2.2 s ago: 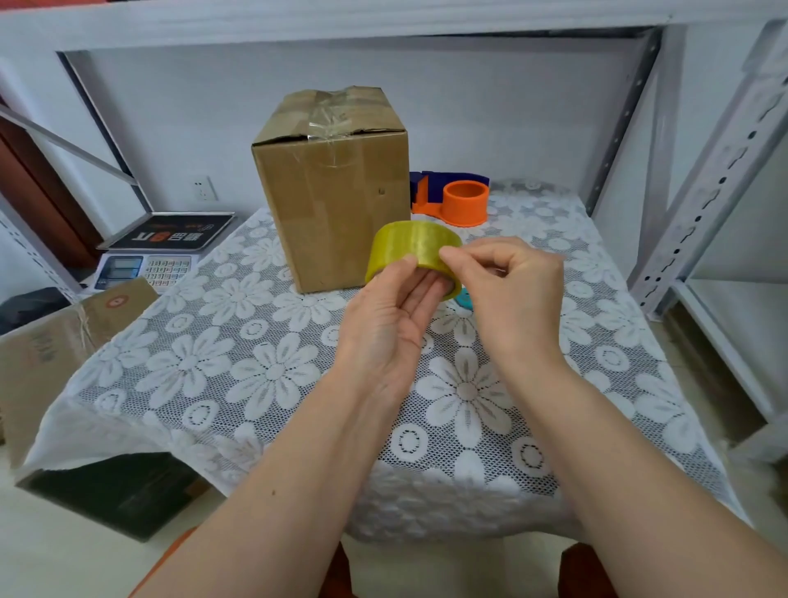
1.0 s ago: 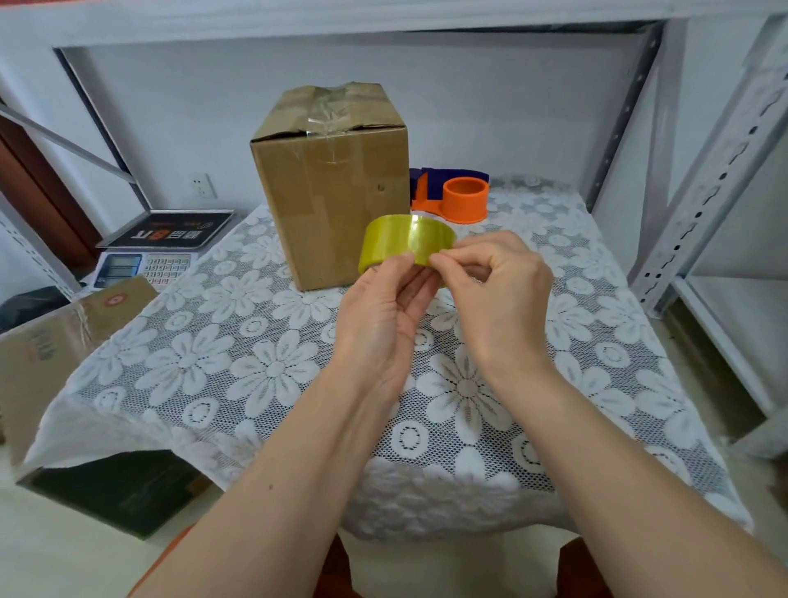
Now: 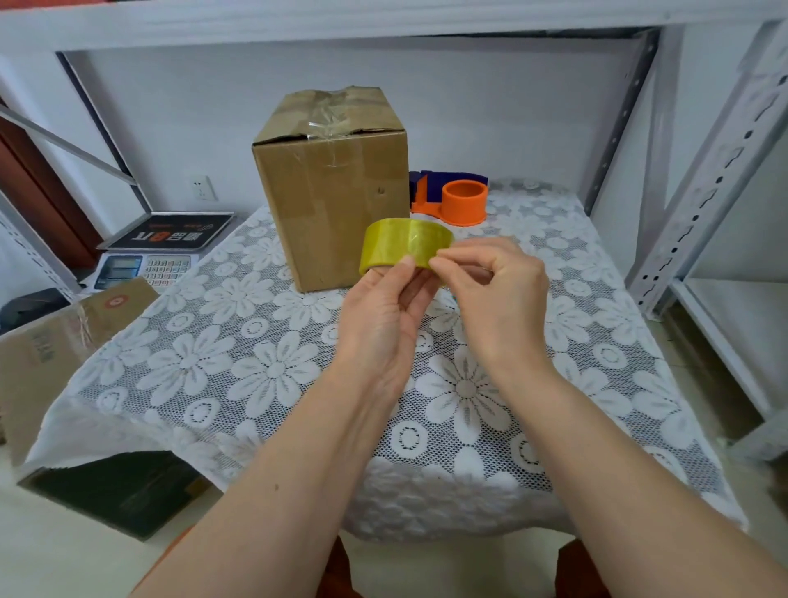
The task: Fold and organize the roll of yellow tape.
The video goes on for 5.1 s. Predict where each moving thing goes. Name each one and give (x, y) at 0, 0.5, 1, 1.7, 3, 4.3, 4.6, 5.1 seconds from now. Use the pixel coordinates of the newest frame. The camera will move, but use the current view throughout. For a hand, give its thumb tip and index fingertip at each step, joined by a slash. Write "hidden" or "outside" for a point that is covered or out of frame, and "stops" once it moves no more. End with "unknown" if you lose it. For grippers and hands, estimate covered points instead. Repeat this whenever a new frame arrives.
left hand: (416, 260)/(423, 254) (421, 261)/(430, 256) (407, 258)/(411, 266) (418, 262)/(428, 263) (416, 263)/(423, 275) (419, 264)/(428, 264) (414, 255)/(425, 253) (407, 256)/(419, 255)
right hand: (432, 259)/(433, 250) (440, 260)/(437, 267) (441, 256)/(439, 250) (438, 268)/(440, 272) (442, 260)/(442, 273) (440, 250)/(438, 256) (436, 257)/(436, 269) (434, 259)/(433, 265)

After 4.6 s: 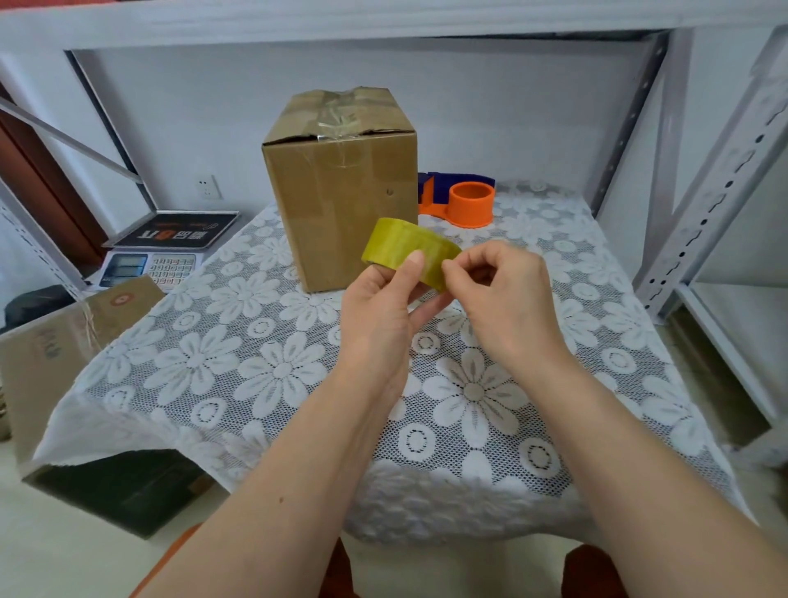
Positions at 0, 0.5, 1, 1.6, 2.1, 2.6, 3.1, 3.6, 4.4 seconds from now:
roll of yellow tape: (412, 252) (411, 254) (409, 250) (415, 251) (412, 253) (412, 255) (415, 252) (414, 253) (392, 252)
left hand: (423, 257)/(434, 255) (416, 257)/(429, 257) (416, 256)/(430, 254) (425, 259)/(434, 255) (418, 257)/(431, 256) (414, 258)/(427, 261) (426, 257)/(432, 260) (417, 256)/(431, 262) (396, 252)/(408, 259)
right hand: (445, 259)/(445, 271) (443, 261)/(442, 267) (423, 250)/(456, 241) (453, 255)/(449, 268) (448, 255)/(447, 264) (451, 256)/(448, 268) (466, 228)/(457, 263) (458, 254)/(455, 266) (409, 277)/(423, 275)

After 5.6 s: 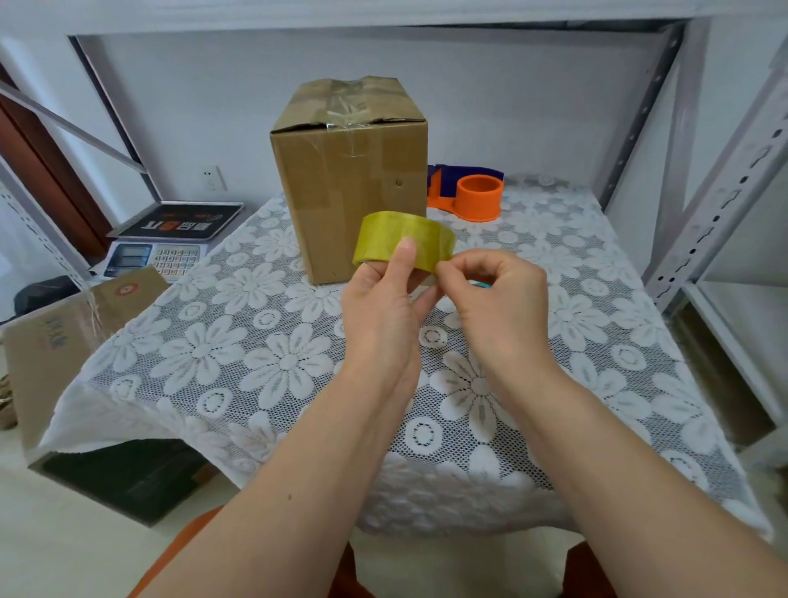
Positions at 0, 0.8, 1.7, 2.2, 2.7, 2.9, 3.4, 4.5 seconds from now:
roll of yellow tape: (404, 243) (401, 258) (449, 305) (451, 310) (457, 305) (457, 297) (460, 285) (444, 287)
left hand: (413, 243)/(424, 246) (400, 229)/(406, 262) (455, 296)/(439, 259) (433, 270)/(441, 266) (442, 260)/(448, 259) (446, 257)/(450, 257) (454, 271)/(461, 262) (440, 291)/(442, 289)
right hand: (438, 266)/(434, 274) (465, 253)/(458, 237) (471, 258)/(472, 263) (462, 256)/(461, 265) (458, 263)/(461, 242) (460, 267)/(464, 235) (468, 263)/(476, 266) (462, 275)/(468, 286)

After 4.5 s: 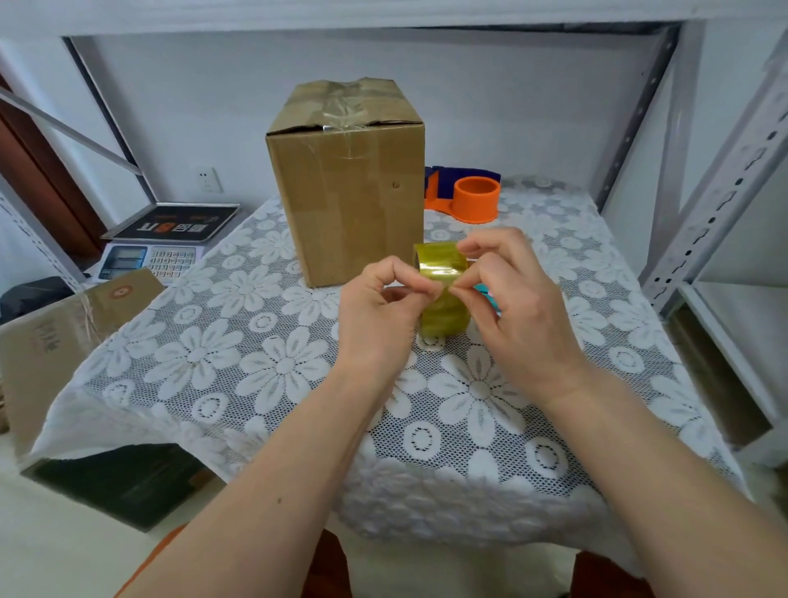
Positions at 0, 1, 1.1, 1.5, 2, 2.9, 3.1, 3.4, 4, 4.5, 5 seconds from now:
left hand: (438, 294)/(440, 292) (447, 280)/(447, 244) (447, 273)/(450, 253) (447, 273)/(435, 235) (445, 273)/(461, 256) (441, 275)/(437, 268) (442, 275)/(437, 273) (438, 274)/(432, 275) (445, 286)/(449, 261) (435, 276)/(443, 273) (429, 272)/(417, 230)
right hand: (459, 278)/(466, 289) (461, 262)/(456, 262) (459, 262)/(454, 262) (459, 256)/(462, 235) (459, 253)/(471, 245) (454, 262)/(461, 256) (459, 257)/(470, 255) (545, 222)/(539, 208) (445, 275)/(450, 278) (455, 266)/(454, 267) (470, 260)/(476, 240)

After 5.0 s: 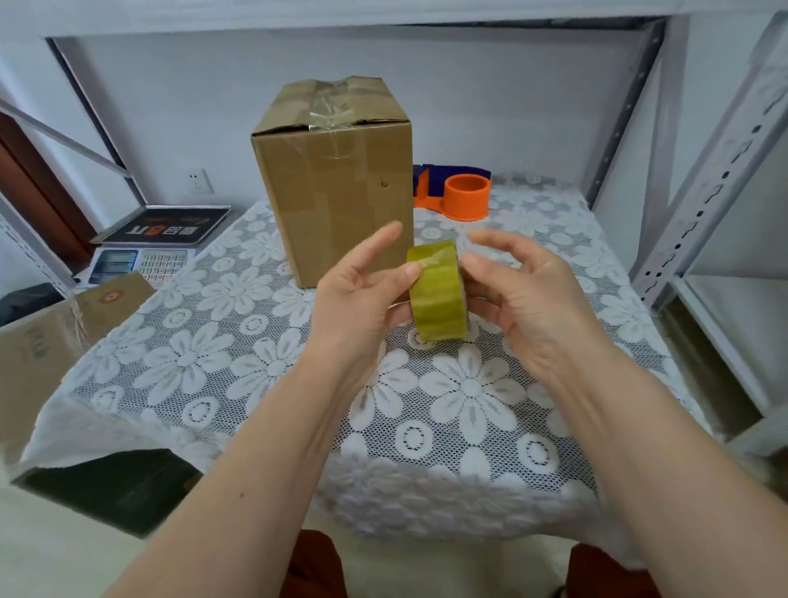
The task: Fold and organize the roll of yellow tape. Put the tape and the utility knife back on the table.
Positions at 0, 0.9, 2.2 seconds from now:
roll of yellow tape: (437, 291) (572, 221) (541, 182)
small teal utility knife: (482, 294) (482, 294) (493, 276)
left hand: (418, 271)/(406, 229) (457, 252)/(457, 247) (435, 261)/(448, 251)
right hand: (458, 258)/(464, 237) (572, 242)/(564, 234) (484, 293)/(484, 280)

